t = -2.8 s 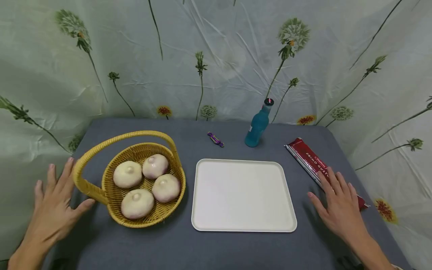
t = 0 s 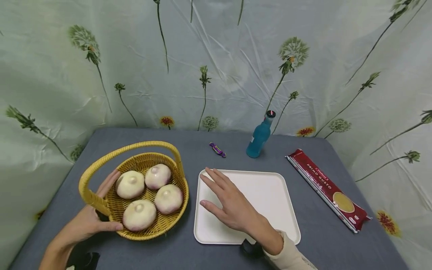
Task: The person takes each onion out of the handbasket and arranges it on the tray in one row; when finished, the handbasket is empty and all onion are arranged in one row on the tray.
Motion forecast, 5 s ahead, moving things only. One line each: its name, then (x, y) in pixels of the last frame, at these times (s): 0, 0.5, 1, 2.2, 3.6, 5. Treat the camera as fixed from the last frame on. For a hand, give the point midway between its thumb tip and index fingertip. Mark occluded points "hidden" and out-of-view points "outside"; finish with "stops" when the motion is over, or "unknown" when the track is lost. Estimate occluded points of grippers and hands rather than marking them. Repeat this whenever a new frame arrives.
right hand: (199, 190) (178, 198) (163, 201) (158, 201) (159, 198) (171, 197)

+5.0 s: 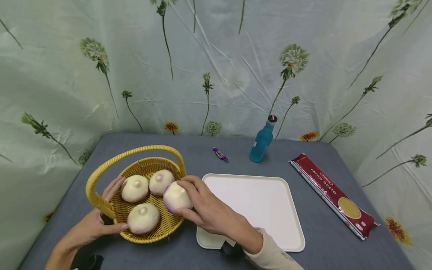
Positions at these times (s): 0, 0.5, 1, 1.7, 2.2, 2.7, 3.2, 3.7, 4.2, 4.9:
white-purple onion: (178, 198) (191, 190) (202, 186) (213, 188) stops
right hand: (174, 199) (187, 191) (193, 189) (204, 189) (203, 191) (203, 187) (203, 187) (205, 183) (199, 183) (170, 205)

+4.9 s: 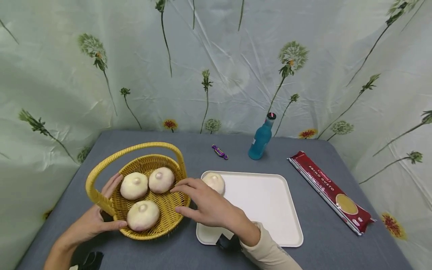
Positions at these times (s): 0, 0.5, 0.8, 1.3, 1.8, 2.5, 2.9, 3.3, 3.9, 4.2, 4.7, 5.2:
white-purple onion: (143, 216) (143, 216) (143, 216) (143, 216) (143, 216) (145, 214) (147, 212) (154, 212) (160, 212) (167, 208) (182, 204) (194, 200)
right hand: (170, 202) (149, 210) (141, 212) (136, 215) (137, 215) (137, 215) (138, 213) (145, 214) (149, 214) (156, 212) (172, 207) (185, 202)

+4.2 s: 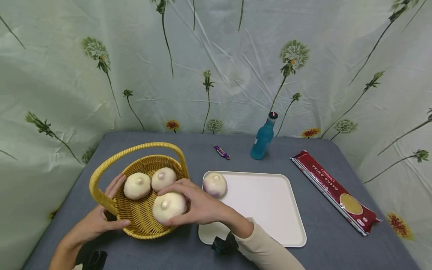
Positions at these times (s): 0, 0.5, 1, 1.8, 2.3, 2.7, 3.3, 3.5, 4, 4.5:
white-purple onion: (169, 208) (184, 204) (196, 200) (218, 190) (226, 183) (232, 178) (239, 176) (240, 174) (239, 179) (239, 181)
right hand: (159, 211) (174, 207) (187, 202) (207, 192) (217, 184) (223, 178) (231, 174) (232, 173) (233, 176) (232, 179)

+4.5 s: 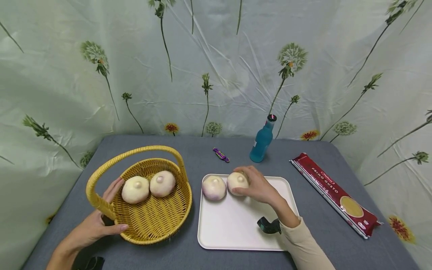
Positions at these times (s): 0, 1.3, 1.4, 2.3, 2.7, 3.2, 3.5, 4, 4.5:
white-purple onion: (163, 184) (163, 184) (163, 184) (163, 184) (163, 184) (163, 184) (162, 185) (161, 186) (160, 196)
right hand: (231, 182) (231, 181) (232, 179) (200, 196) (175, 204) (157, 196) (152, 191) (151, 189) (152, 197)

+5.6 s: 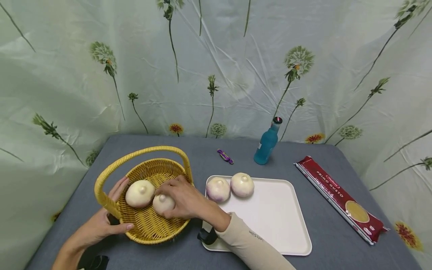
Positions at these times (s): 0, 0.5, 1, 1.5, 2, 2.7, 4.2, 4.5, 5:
white-purple onion: (165, 203) (166, 202) (172, 208) (179, 210) (191, 206) (220, 194) (259, 183) (261, 182) (266, 181)
right hand: (157, 205) (158, 205) (163, 211) (168, 213) (179, 210) (209, 197) (249, 183) (252, 182) (257, 181)

